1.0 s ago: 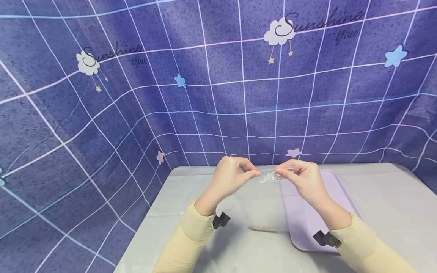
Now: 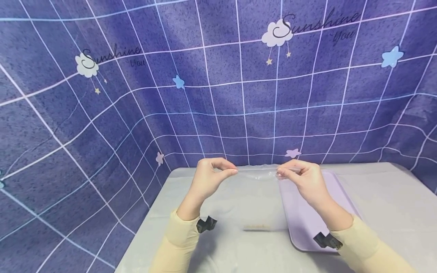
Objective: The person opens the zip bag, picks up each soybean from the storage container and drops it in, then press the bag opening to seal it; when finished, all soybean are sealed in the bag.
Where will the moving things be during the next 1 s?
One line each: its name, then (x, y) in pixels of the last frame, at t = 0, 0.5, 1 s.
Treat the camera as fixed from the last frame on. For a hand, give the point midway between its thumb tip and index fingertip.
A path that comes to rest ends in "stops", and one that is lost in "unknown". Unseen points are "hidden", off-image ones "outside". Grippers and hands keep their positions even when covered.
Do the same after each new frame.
left hand: (232, 170) (243, 182) (249, 227)

